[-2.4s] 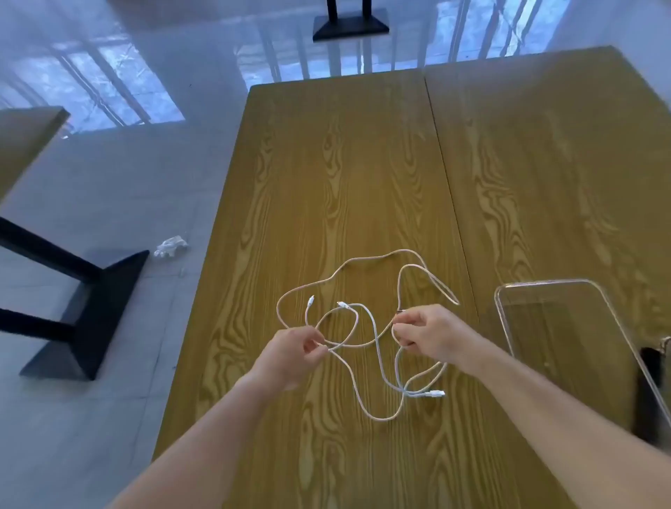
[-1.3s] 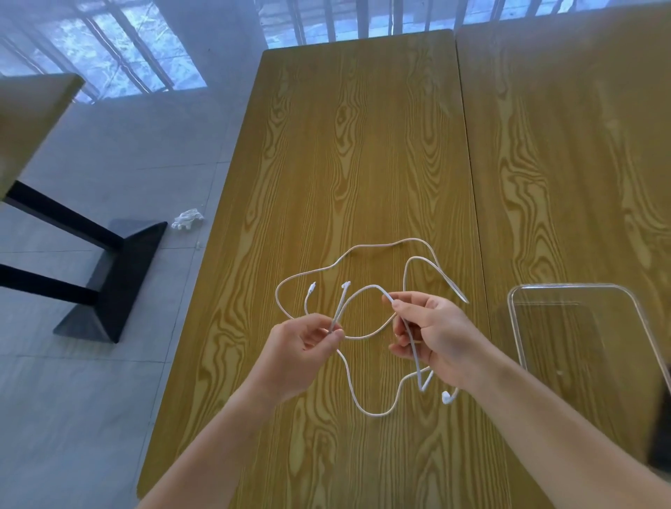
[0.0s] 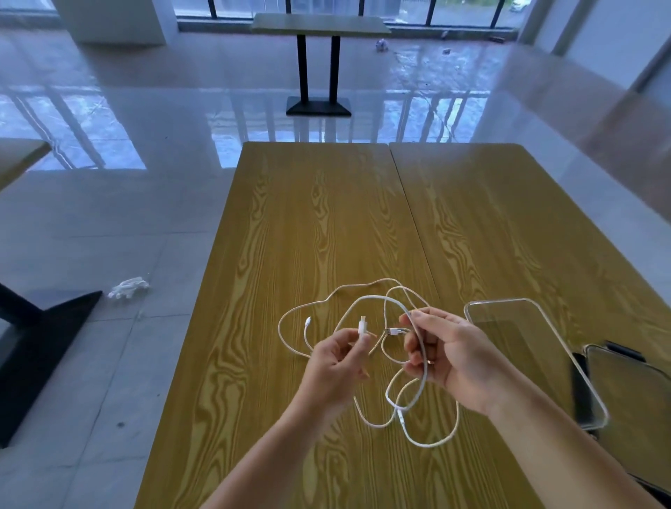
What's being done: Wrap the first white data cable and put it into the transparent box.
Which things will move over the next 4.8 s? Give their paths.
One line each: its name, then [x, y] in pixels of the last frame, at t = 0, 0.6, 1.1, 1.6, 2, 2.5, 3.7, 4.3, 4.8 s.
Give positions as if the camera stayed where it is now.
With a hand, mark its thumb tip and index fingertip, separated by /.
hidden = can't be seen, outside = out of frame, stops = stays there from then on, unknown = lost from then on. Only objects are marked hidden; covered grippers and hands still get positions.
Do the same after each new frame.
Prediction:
thick white data cable: [409, 320] [365, 323] [346, 332] [331, 336] [322, 334] [313, 337] [326, 290] [306, 305] [301, 286]
left hand: [367, 336]/[381, 342] [318, 307]/[326, 325] [316, 280]/[336, 295] [326, 261]/[354, 286] [308, 261]/[341, 278] [309, 234]/[332, 262] [283, 248]/[324, 255] [284, 259]/[333, 272] [290, 251]/[317, 261]
right hand: [406, 314]/[395, 321] [390, 301]/[372, 314] [357, 343]/[337, 352] [347, 355]/[331, 363] [340, 355]/[336, 372] [358, 391]/[364, 400] [350, 298]/[322, 280] [309, 328]/[288, 318] [306, 322]/[290, 320]

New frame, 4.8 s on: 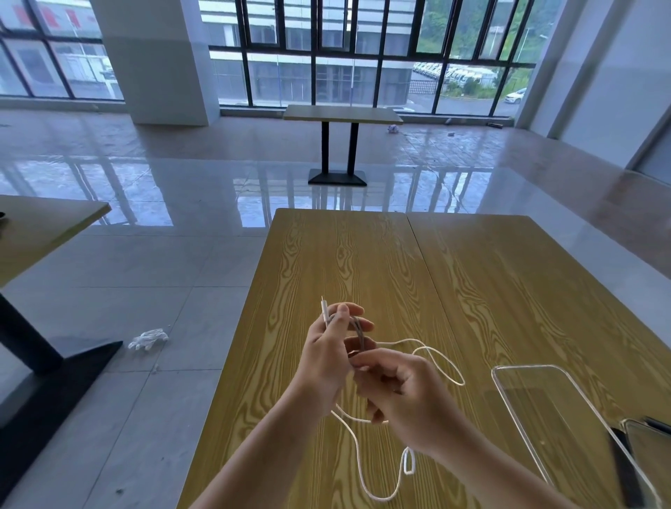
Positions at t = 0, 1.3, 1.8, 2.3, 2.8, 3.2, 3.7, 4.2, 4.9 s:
thick white data cable: [352, 338] [324, 337] [319, 324] [325, 355] [327, 383] [334, 379] [316, 363] [332, 343] [358, 328]
left hand: [341, 307]/[364, 316] [312, 260]/[337, 267] [295, 262]/[317, 273] [265, 303]/[286, 307] [246, 341]/[265, 344] [256, 339]/[275, 343] [288, 294]/[308, 301] [334, 273]/[357, 287] [342, 301]/[362, 306]
right hand: [357, 370]/[345, 368] [399, 346]/[404, 357] [415, 364]/[421, 374] [450, 407]/[456, 421] [465, 426]/[468, 441] [488, 426]/[475, 429] [411, 431]/[413, 457] [411, 377]/[424, 388] [416, 301]/[413, 315]

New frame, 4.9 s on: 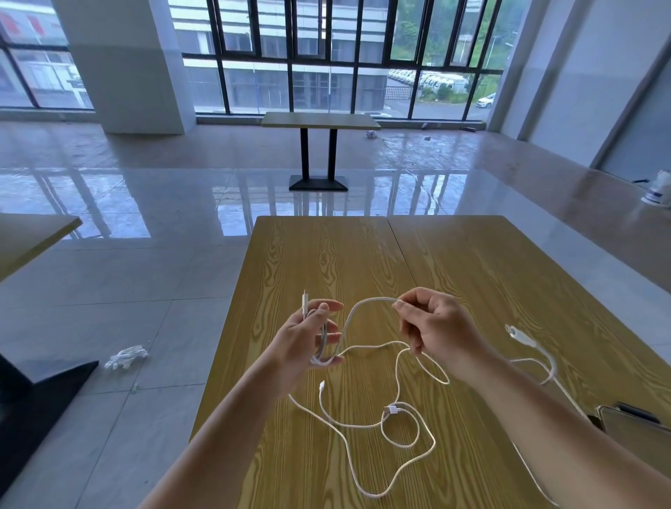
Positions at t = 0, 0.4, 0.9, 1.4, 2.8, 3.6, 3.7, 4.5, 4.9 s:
thick white data cable: [342, 334] [341, 331] [342, 331] [342, 326] [340, 294] [321, 293] [317, 291] [351, 318] [358, 300]
left hand: [324, 308]/[345, 312] [330, 309]/[348, 314] [321, 289]/[350, 305] [329, 291]/[339, 297] [319, 245]/[330, 251] [306, 246]/[316, 254] [311, 250]/[318, 256] [363, 293]/[373, 300] [373, 295]/[380, 304]
right hand: [397, 304]/[395, 318] [390, 304]/[379, 307] [368, 342]/[360, 343] [370, 355]/[365, 354] [390, 358]/[387, 362] [384, 356]/[372, 362] [380, 350]/[369, 366] [398, 313]/[402, 323] [379, 305]/[386, 316]

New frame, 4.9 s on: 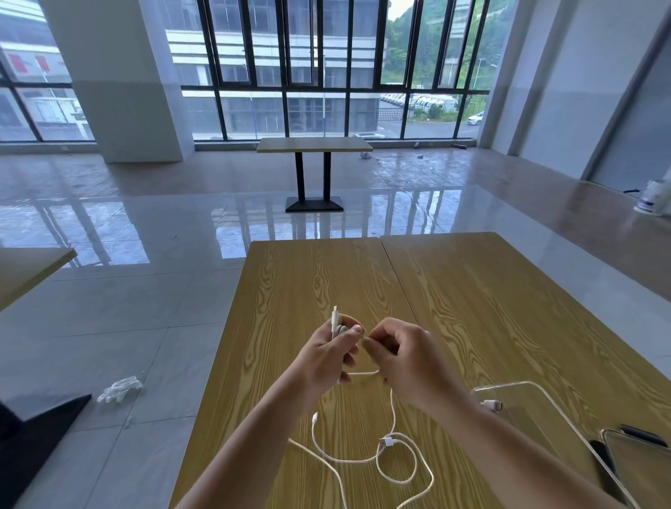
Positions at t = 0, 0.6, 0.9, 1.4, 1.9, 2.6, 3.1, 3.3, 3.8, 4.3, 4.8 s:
thick white data cable: [340, 334] [329, 344] [338, 356] [334, 368] [316, 371] [352, 380] [351, 377] [349, 380] [360, 387] [357, 388] [363, 392]
left hand: [356, 328]/[363, 337] [327, 314]/[341, 330] [333, 314]/[356, 333] [344, 347]/[346, 346] [316, 346]/[323, 342] [350, 355]/[362, 354] [347, 343]/[361, 342] [342, 351]/[359, 348] [363, 367]/[380, 363] [357, 367]/[372, 363] [355, 355]/[374, 359]
right hand: [362, 338]/[367, 350] [374, 347]/[352, 341] [346, 373]/[329, 362] [345, 399]/[335, 394] [371, 425]/[369, 431] [364, 389]/[358, 378] [359, 390]/[365, 362] [367, 381]/[367, 363] [356, 363]/[363, 360] [364, 360]/[375, 342] [366, 373]/[369, 373]

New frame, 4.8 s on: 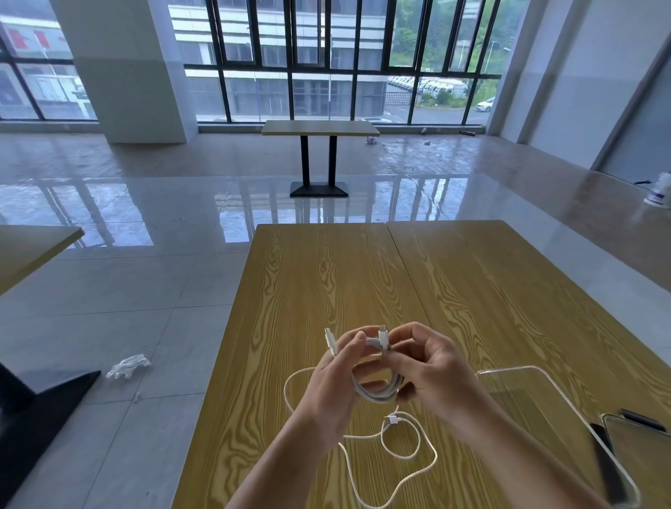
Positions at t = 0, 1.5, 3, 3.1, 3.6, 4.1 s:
thick white data cable: [375, 368] [373, 372] [534, 402] [537, 404] [541, 408] [525, 399]
left hand: [369, 333]/[386, 337] [368, 367]/[356, 362] [538, 374]/[523, 371] [532, 376]/[526, 374] [539, 401]/[532, 396] [526, 400]/[533, 395]
right hand: [379, 350]/[382, 349] [388, 362]/[387, 360] [557, 402]/[568, 397] [562, 404]/[572, 398] [560, 407]/[569, 403] [536, 407]/[534, 393]

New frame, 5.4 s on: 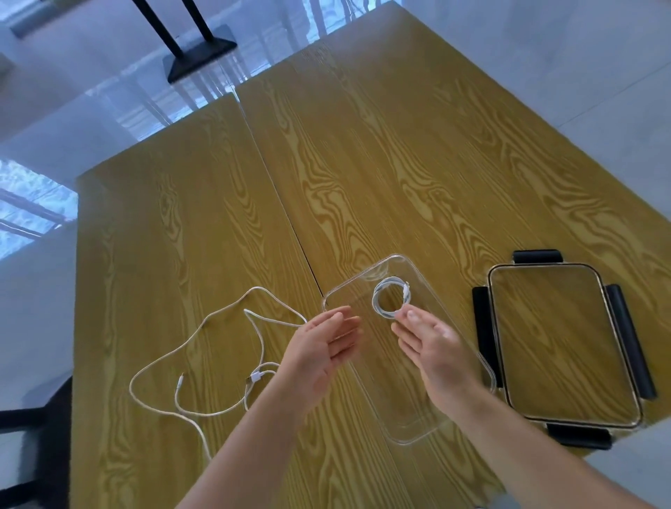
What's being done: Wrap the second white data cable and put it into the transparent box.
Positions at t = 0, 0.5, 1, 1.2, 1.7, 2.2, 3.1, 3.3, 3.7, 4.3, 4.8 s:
thin white data cable: [221, 369] [221, 369] [221, 369] [221, 369] [221, 369] [230, 384] [110, 458] [74, 460] outside outside outside
left hand: [340, 318]/[353, 314] [225, 419]/[236, 410] [188, 477]/[195, 470] [218, 442]/[221, 439] [253, 382]/[252, 367] [239, 381]/[243, 379] [33, 448]/[43, 438] outside outside outside outside
right hand: [405, 314]/[398, 306] [358, 348]/[337, 348] [285, 391]/[277, 392] [289, 399]/[283, 401] [296, 400]/[298, 383] [278, 410]/[272, 392] [17, 456]/[7, 496] outside outside outside outside

